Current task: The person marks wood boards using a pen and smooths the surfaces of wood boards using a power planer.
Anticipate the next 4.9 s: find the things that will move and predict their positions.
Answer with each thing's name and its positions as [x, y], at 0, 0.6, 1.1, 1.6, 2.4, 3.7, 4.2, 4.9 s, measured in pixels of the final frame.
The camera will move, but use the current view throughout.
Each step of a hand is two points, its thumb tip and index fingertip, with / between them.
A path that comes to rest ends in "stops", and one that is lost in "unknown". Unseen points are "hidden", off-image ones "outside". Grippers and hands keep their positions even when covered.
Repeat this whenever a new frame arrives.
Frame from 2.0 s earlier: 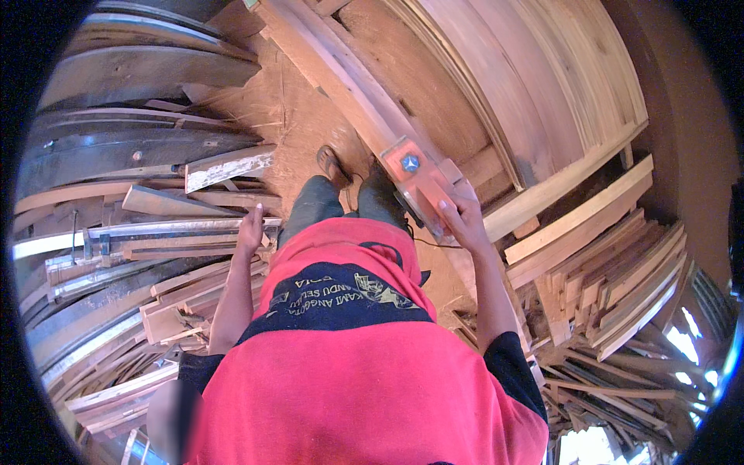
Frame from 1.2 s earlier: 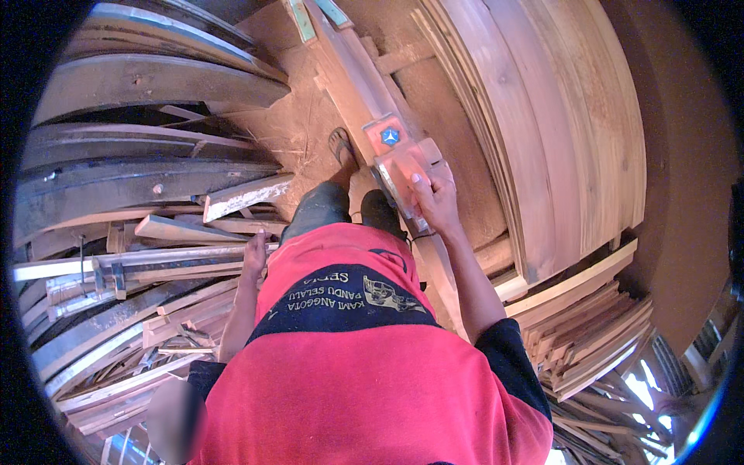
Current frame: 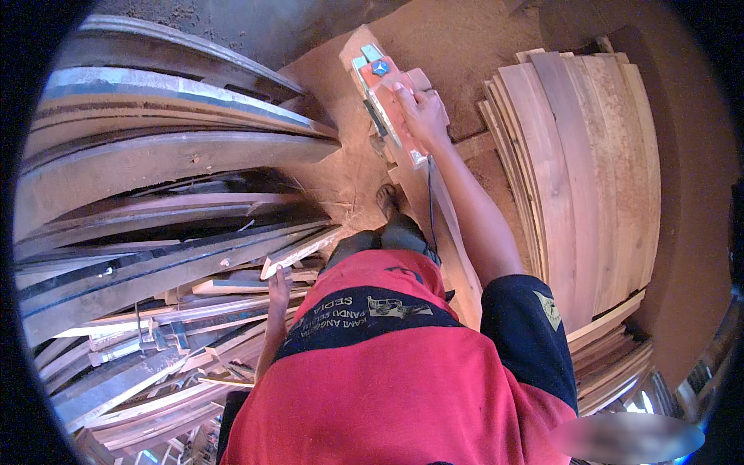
orange power planer: [395, 107] [394, 60] [519, 327] [457, 417] [456, 423] [505, 383] stops
reddish wood board: hidden hidden hidden [488, 408] [488, 408] [488, 408] [488, 404] [452, 412]
left hand: [276, 266]/[284, 267] [276, 262]/[282, 266] [332, 171]/[330, 179] [483, 266]/[488, 251] [462, 321]/[482, 315] [487, 357]/[492, 345] [480, 372]/[480, 361] [468, 384]/[465, 376]
right hand: [398, 88]/[401, 100] [369, 32]/[387, 25] [502, 327]/[510, 324] [455, 415]/[457, 414] [451, 422]/[453, 423] [521, 408]/[529, 405] [511, 438]/[514, 439] [468, 449]/[466, 451]

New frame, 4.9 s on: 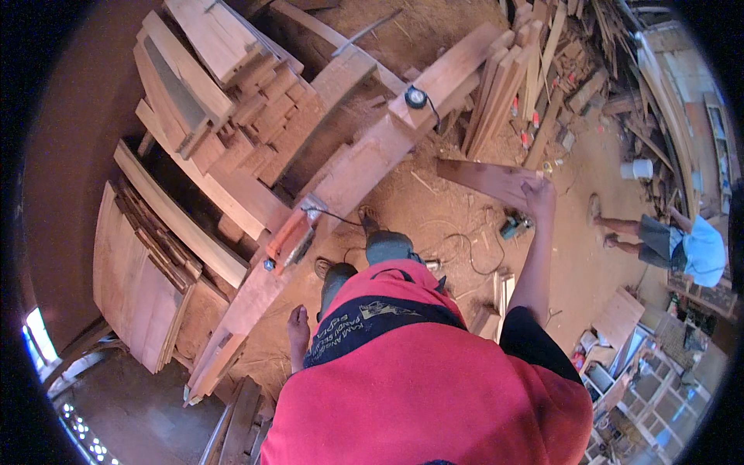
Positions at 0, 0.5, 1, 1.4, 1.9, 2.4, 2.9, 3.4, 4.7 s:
reddish wood board: [491, 181] [552, 208] [288, 114] [452, 204] [387, 224] [280, 291] [234, 314] [220, 337] [223, 336]
left hand: [302, 308]/[303, 306] [330, 303]/[329, 295] [313, 301]/[340, 293] [315, 284]/[317, 283] [278, 333]/[281, 318] [235, 367]/[235, 366] [195, 368]/[201, 379] [186, 383]/[195, 385] [186, 382]/[194, 388]
right hand: [523, 177]/[534, 177] [587, 361]/[619, 305] unknown

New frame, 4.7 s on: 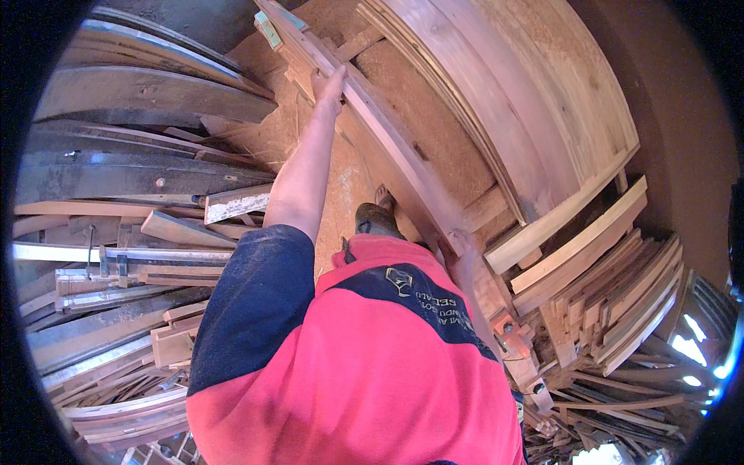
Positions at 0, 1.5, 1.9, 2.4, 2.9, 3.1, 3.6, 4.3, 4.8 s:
reddish wood board: [374, 126] [370, 118] [370, 121] [373, 125] [369, 129] [371, 124] [426, 157] [641, 156] [434, 193]
left hand: [347, 70]/[319, 68] [341, 68]/[315, 70] [344, 67]/[319, 68] [340, 68]/[315, 70] [315, 58]/[314, 68] [311, 72]/[325, 78] [321, 54]/[352, 44] [538, 112]/[522, 77] [419, 171]/[432, 154]
right hand: [442, 240]/[450, 237] [442, 240]/[450, 231] [445, 241]/[448, 232] [440, 240]/[447, 230] [447, 252]/[468, 233] [447, 251]/[456, 237] [512, 281]/[523, 264] [640, 336]/[655, 354] [514, 312]/[522, 308]

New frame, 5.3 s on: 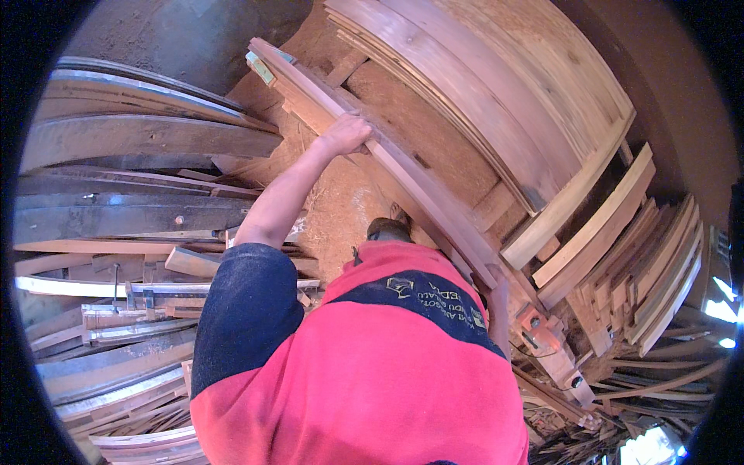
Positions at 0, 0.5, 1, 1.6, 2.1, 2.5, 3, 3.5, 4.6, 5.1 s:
reddish wood board: [389, 163] [366, 136] [365, 137] [368, 141] [368, 142] [370, 144] [374, 149] [382, 152] [388, 165] [388, 165]
left hand: [365, 152]/[368, 137] [363, 131]/[353, 87] [351, 106]/[328, 106] [343, 106]/[323, 101] [347, 106]/[330, 103] [339, 102]/[332, 107] [340, 99]/[338, 109] [341, 101]/[336, 112] [362, 248]/[367, 246] [355, 290]/[363, 286]
right hand: [475, 275]/[480, 270] [461, 249]/[465, 241] [458, 242]/[461, 234] [452, 241]/[455, 230] [456, 241]/[460, 234] [452, 243]/[455, 232] [453, 244]/[454, 234] [453, 244]/[457, 233] [509, 269]/[507, 262] [462, 287]/[461, 280]

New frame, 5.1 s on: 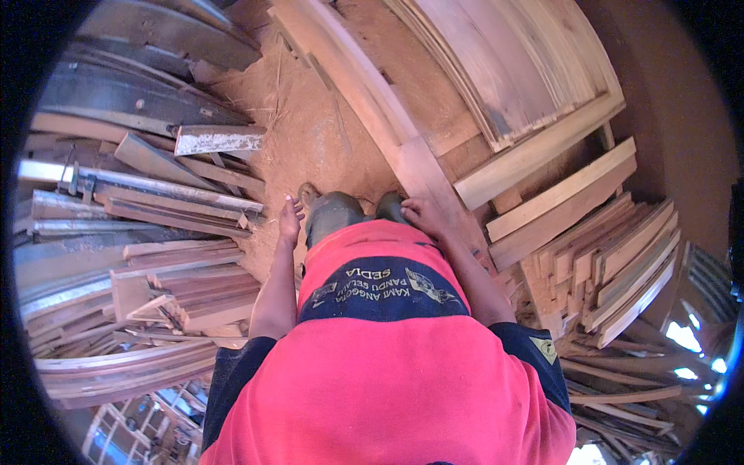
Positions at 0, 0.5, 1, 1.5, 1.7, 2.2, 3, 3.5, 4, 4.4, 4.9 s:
reddish wood board: [349, 70] [349, 70] [349, 70] [349, 70] [349, 70] [348, 6] outside outside outside outside [394, 16]
left hand: [289, 196]/[299, 199] [309, 236]/[311, 236] [320, 248]/[318, 246] [313, 246]/[311, 245] [311, 247]/[309, 246] [273, 147]/[281, 148] outside outside outside [281, 138]/[286, 137] [293, 230]/[298, 234]
right hand: [405, 211]/[405, 205] [361, 248]/[365, 243] [318, 261]/[322, 260] [331, 258]/[336, 257] [328, 242]/[333, 240] [369, 50]/[387, 21] [373, 69]/[388, 56] [379, 74]/[391, 57] [380, 73]/[393, 54] [410, 63]/[421, 40] [401, 34]/[413, 23]

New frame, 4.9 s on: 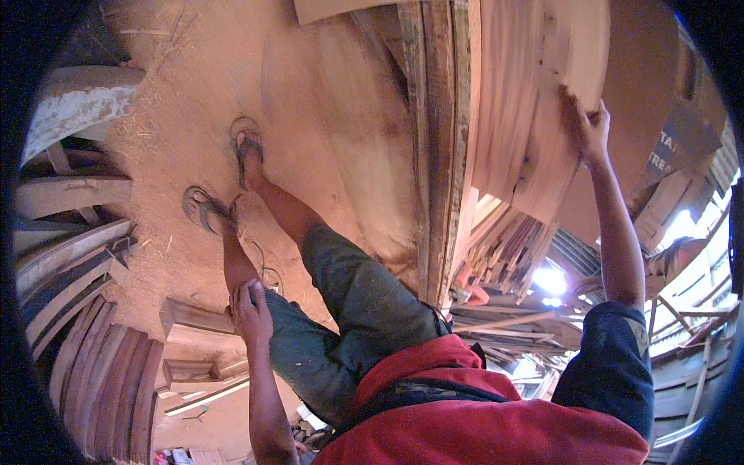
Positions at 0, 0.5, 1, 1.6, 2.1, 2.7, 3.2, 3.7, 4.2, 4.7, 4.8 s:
reddish wood board: [572, 70] [575, 82] [580, 72] [578, 66] [570, 28] [565, 15] [570, 17] [575, 13] [561, 42] [521, 73] [509, 68]
left hand: [257, 286]/[253, 284] [272, 294]/[266, 292] [272, 297]/[268, 294] [273, 299]/[269, 298] [274, 299]/[267, 299] [275, 295]/[269, 297] [277, 296]/[270, 298] [278, 296]/[271, 298] [273, 293]/[266, 294] [283, 272]/[269, 267] [310, 252]/[296, 243]
right hand: [570, 98]/[575, 91] [580, 93]/[581, 87] [575, 91]/[578, 87] [578, 95]/[584, 89] [569, 91]/[575, 87] [564, 89]/[570, 86] [566, 89]/[569, 87] [568, 90]/[571, 87] [561, 86]/[567, 86] [541, 74]/[556, 71] [539, 74]/[549, 66]

